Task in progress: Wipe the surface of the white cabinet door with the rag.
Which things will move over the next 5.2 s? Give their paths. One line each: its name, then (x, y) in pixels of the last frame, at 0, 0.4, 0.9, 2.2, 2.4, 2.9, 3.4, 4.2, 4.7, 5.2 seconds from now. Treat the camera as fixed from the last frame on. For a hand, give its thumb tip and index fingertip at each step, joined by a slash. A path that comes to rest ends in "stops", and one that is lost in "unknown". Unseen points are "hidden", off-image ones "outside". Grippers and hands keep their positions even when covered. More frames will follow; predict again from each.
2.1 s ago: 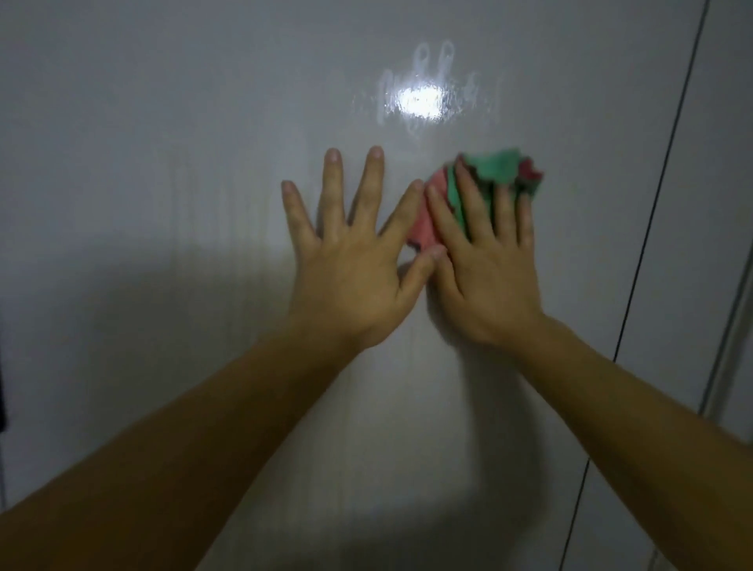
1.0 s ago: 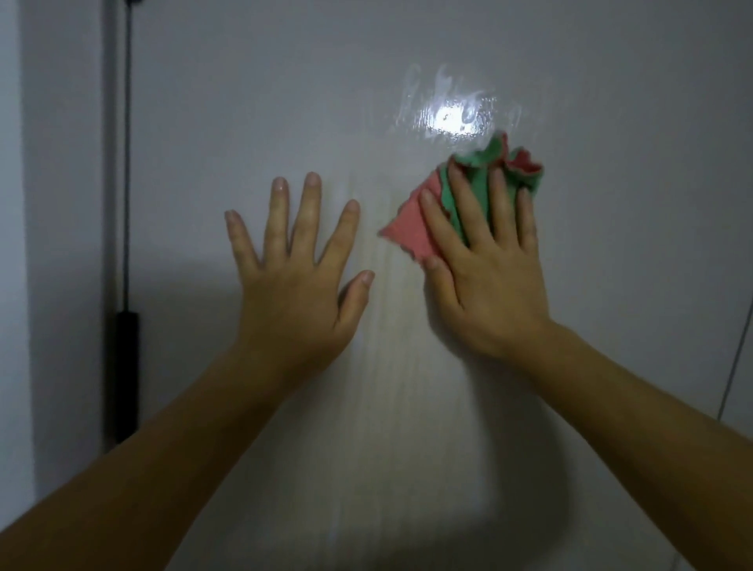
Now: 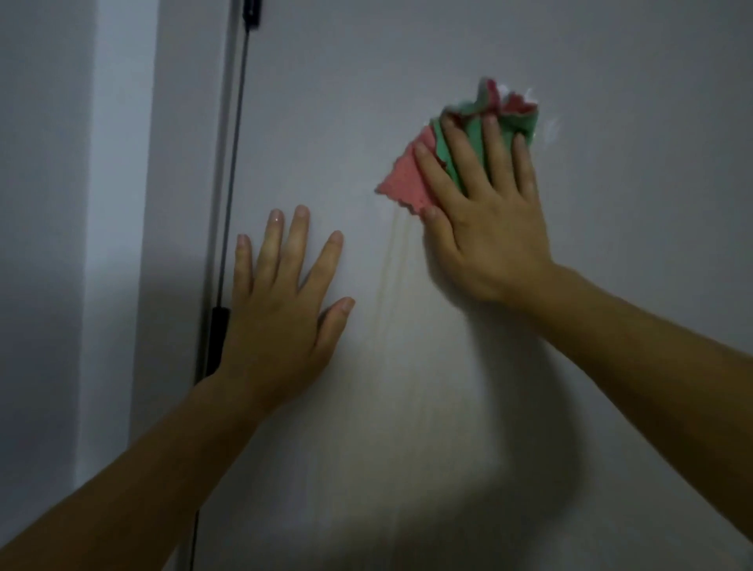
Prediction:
pink and green rag: (461, 148) (381, 265) (339, 287) (361, 374) (371, 367) (343, 378) (274, 374) (416, 441) (497, 468) (547, 468)
left hand: (343, 293)/(328, 231) (330, 374)/(296, 312) (324, 420)/(288, 356) (322, 442)/(294, 383) (321, 445)/(292, 385) (306, 495)/(286, 428) (290, 525)/(285, 449) (329, 511)/(314, 445) (379, 498)/(371, 435) (459, 505)/(458, 441)
right hand: (432, 198)/(433, 135) (385, 306)/(360, 252) (348, 337)/(315, 293) (369, 417)/(338, 369) (378, 409)/(349, 362) (333, 425)/(313, 373) (277, 416)/(256, 367) (393, 479)/(388, 426) (466, 493)/(470, 442) (511, 494)/(521, 442)

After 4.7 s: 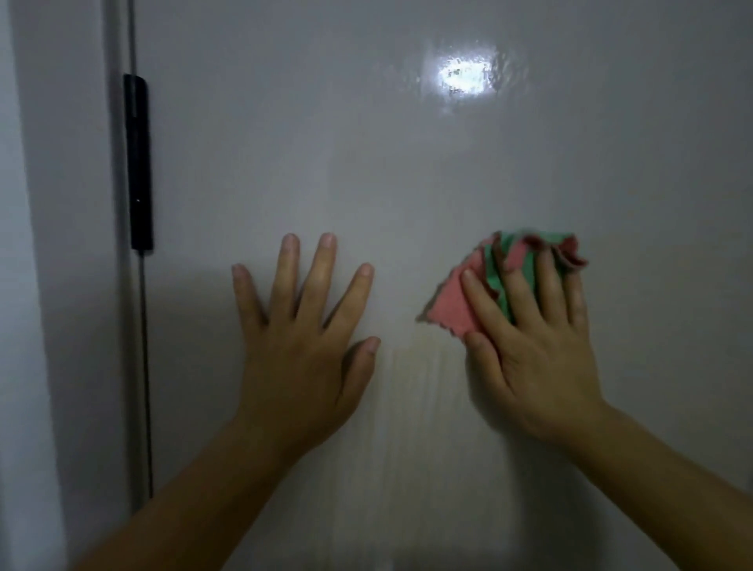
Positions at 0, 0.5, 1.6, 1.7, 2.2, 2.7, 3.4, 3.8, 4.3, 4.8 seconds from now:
pink and green rag: (506, 283) (565, 278) (648, 339) (677, 300) outside outside outside outside outside outside
left hand: (367, 331)/(352, 264) (464, 334)/(457, 261) (599, 352)/(587, 278) (600, 352)/(586, 281) (680, 360)/(669, 290) (719, 375)/(701, 311) (725, 380)/(700, 311) (709, 379)/(698, 314) (714, 446)/(691, 378) (716, 464)/(702, 385)
right hand: (470, 321)/(471, 259) (523, 318)/(532, 255) (617, 377)/(609, 321) (643, 327)/(653, 267) (734, 297)/outside outside outside outside outside (743, 445)/outside

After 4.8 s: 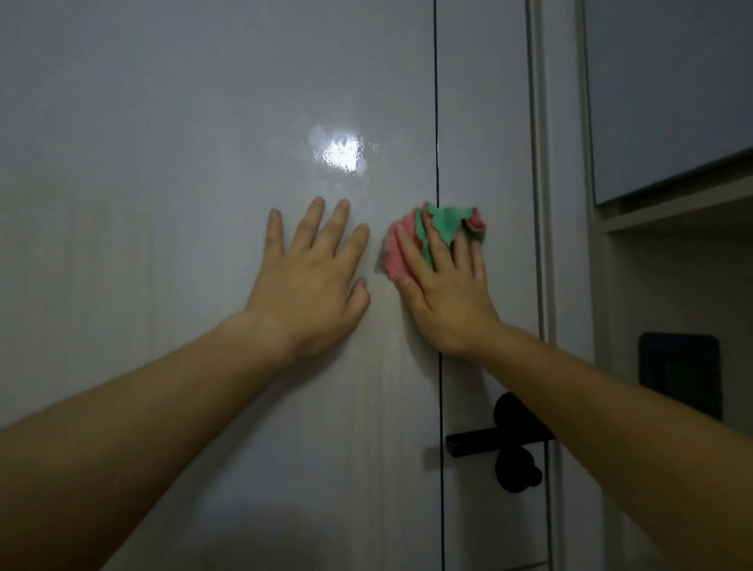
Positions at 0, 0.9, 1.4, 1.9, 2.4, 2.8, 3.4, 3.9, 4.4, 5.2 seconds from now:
pink and green rag: (432, 239) (374, 286) (502, 271) (507, 335) (454, 246) (323, 279) (232, 227) (131, 210) (94, 168) outside
left hand: (363, 279)/(359, 224) (321, 306)/(312, 242) (353, 343)/(359, 279) (353, 347)/(359, 279) (318, 357)/(325, 276) (168, 348)/(167, 278) (85, 350)/(103, 270) outside outside outside
right hand: (399, 270)/(405, 217) (344, 317)/(350, 263) (461, 274)/(491, 249) (461, 314)/(494, 304) (396, 255)/(417, 226) (268, 336)/(286, 264) (182, 268)/(199, 203) (101, 258)/(93, 198) (67, 217)/(64, 153) outside

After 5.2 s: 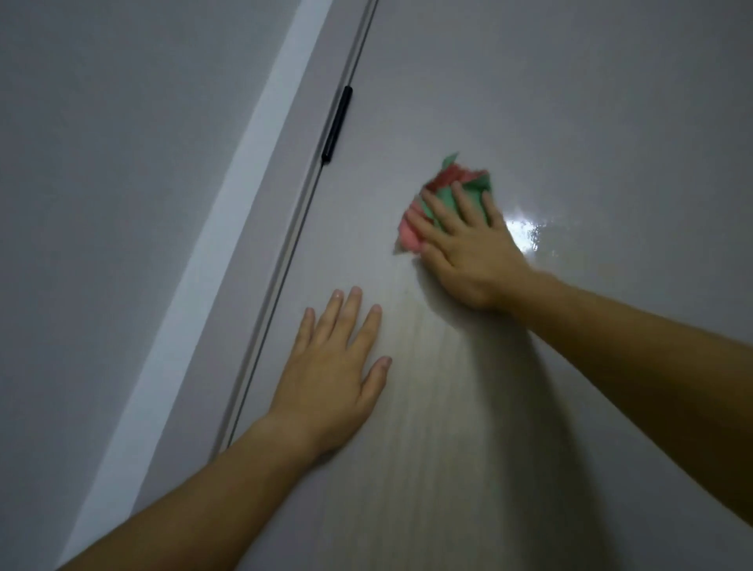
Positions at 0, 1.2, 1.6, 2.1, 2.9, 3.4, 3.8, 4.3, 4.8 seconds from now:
pink and green rag: (445, 207) (300, 276) (314, 282) (414, 239) (482, 320) (564, 340) (602, 446) (723, 454) outside
left hand: (384, 355)/(376, 300) (315, 462)/(313, 386) (324, 448)/(316, 379) (322, 453)/(312, 383) (325, 450)/(309, 386) (496, 437)/(471, 366) (535, 458)/(501, 376) (642, 476)/(584, 385) (664, 499)/(603, 407)
right hand: (424, 239)/(413, 203) (293, 307)/(276, 273) (307, 318)/(290, 282) (391, 281)/(385, 239) (470, 362)/(459, 311) (551, 384)/(534, 334) (600, 500)/(566, 438) (687, 485)/(690, 422) outside

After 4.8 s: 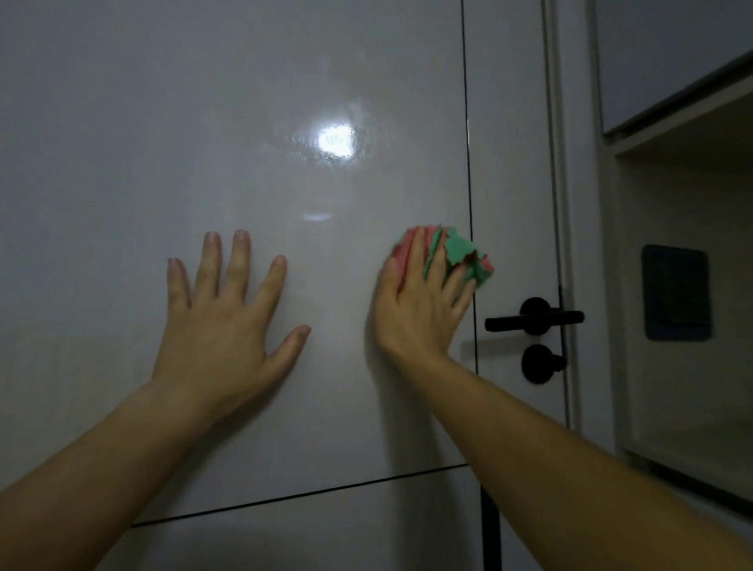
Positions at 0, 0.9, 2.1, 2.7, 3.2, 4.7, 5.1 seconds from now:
pink and green rag: (442, 255) (482, 278) (485, 350) (502, 414) (381, 291) (236, 284) (165, 405)
left hand: (301, 325)/(272, 262) (305, 324)/(273, 261) (348, 380)/(331, 312) (351, 380)/(331, 310) (296, 381)/(287, 303) outside outside
right hand: (396, 260)/(426, 227) (434, 272)/(453, 263) (444, 376)/(462, 330) (467, 449)/(477, 396) (343, 332)/(357, 275) (215, 335)/(210, 274) (160, 471)/(137, 409)

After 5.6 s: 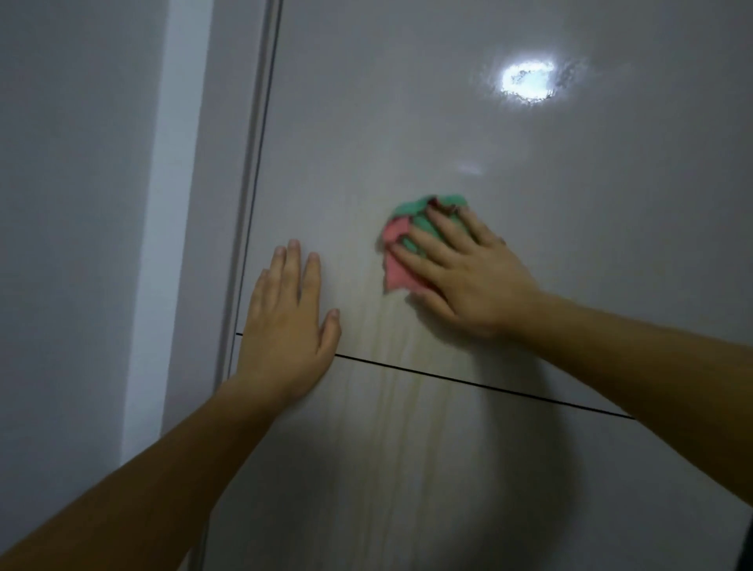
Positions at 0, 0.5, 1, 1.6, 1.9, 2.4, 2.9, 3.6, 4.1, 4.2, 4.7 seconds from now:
pink and green rag: (420, 238) (362, 214) (306, 211) (269, 271) (338, 318) (428, 325) (548, 328) (673, 386) outside outside outside
left hand: (333, 308)/(309, 251) (312, 337)/(292, 279) (300, 372)/(285, 317) (299, 413)/(284, 355) (300, 408)/(280, 350) (316, 388)/(290, 342) (312, 388)/(285, 340) (545, 414)/(535, 355) (668, 450)/(663, 394) (677, 456)/(675, 396) (701, 466)/(676, 400)
right hand: (412, 287)/(399, 238) (348, 262)/(339, 212) (293, 258)/(284, 209) (269, 320)/(253, 284) (343, 362)/(318, 323) (412, 373)/(400, 322) (514, 364)/(520, 312) (608, 411)/(640, 360) (749, 446)/outside (721, 476)/outside outside

